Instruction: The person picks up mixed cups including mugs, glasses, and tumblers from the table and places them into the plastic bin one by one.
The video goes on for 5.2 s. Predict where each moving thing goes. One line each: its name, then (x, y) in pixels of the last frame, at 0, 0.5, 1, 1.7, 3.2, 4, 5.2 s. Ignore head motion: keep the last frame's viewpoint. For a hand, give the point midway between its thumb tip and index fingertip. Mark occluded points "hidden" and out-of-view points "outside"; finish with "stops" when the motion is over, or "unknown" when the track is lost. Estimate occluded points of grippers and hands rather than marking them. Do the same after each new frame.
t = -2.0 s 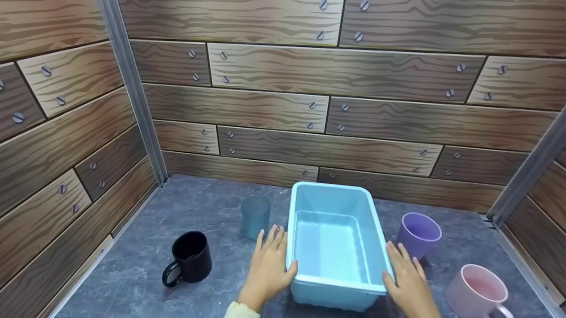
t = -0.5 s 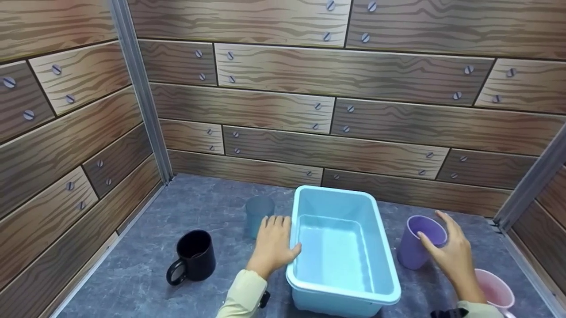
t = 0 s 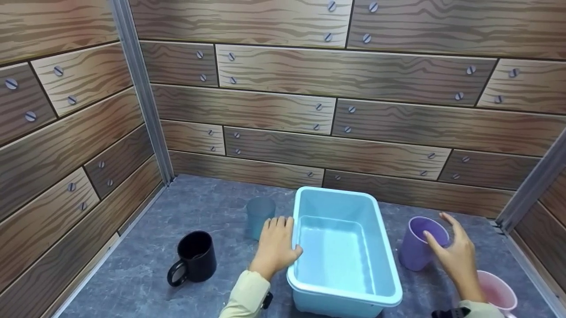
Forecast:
right hand: (437, 225) (440, 227) (441, 230) (442, 241) (433, 246) (430, 247) (427, 250)

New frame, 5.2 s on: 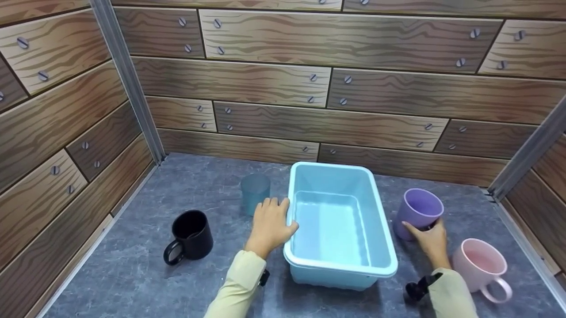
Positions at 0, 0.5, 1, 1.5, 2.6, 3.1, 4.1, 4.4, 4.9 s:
purple plastic cup: (418, 213) (418, 213) (419, 211) (423, 197) (425, 151) (400, 143) (352, 155) (342, 159) (329, 169)
right hand: (421, 220) (422, 219) (423, 218) (425, 204) (425, 159) (402, 151) (357, 162) (347, 165) (336, 173)

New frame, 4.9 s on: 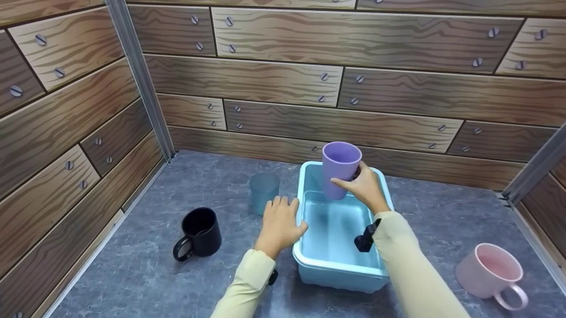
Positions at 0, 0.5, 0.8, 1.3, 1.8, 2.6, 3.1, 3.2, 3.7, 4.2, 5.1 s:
purple plastic cup: (340, 170) (335, 176) (332, 179) (326, 186) (322, 192) (322, 196) stops
right hand: (346, 173) (343, 179) (340, 181) (335, 187) (331, 194) (329, 198) (330, 200) (330, 200) (333, 200) (341, 198) (347, 194)

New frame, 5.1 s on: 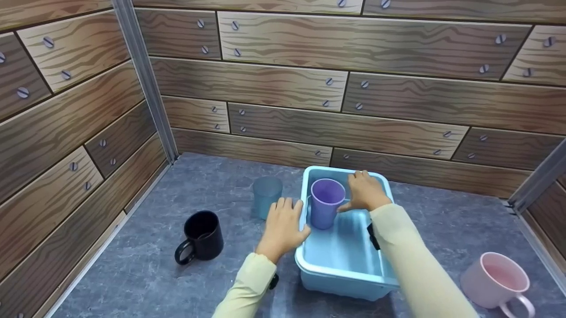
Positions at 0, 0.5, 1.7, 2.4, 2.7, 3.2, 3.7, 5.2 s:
right hand: (351, 199) (354, 189) (391, 194) (430, 212) (453, 222) (488, 235) (507, 254) (508, 276)

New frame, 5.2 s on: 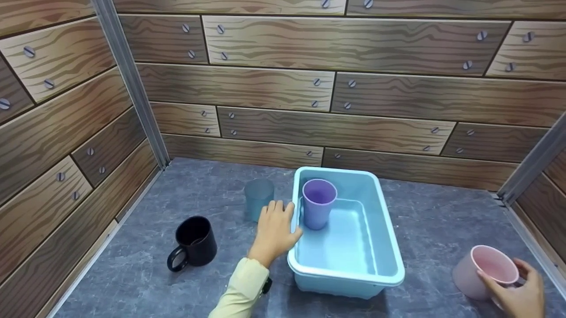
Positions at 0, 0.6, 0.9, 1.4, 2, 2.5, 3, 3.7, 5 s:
pink mug: (485, 272) (482, 268) (481, 265) (480, 265) (478, 264) (477, 262) (475, 262) stops
right hand: (498, 268) (496, 264) (494, 262) (493, 264) (495, 268) (493, 265) (497, 272) (493, 278) (486, 278)

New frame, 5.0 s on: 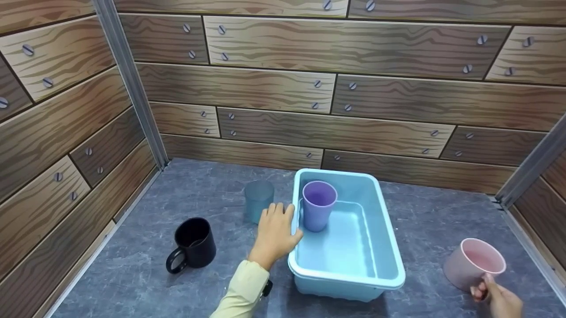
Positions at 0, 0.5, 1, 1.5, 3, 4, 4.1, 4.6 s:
pink mug: (474, 265) (473, 262) (474, 261) (470, 261) (462, 205) (408, 171) (404, 170) (386, 172)
right hand: (485, 281) (484, 275) (485, 273) (483, 272) (482, 225) (429, 184) (426, 183) (408, 181)

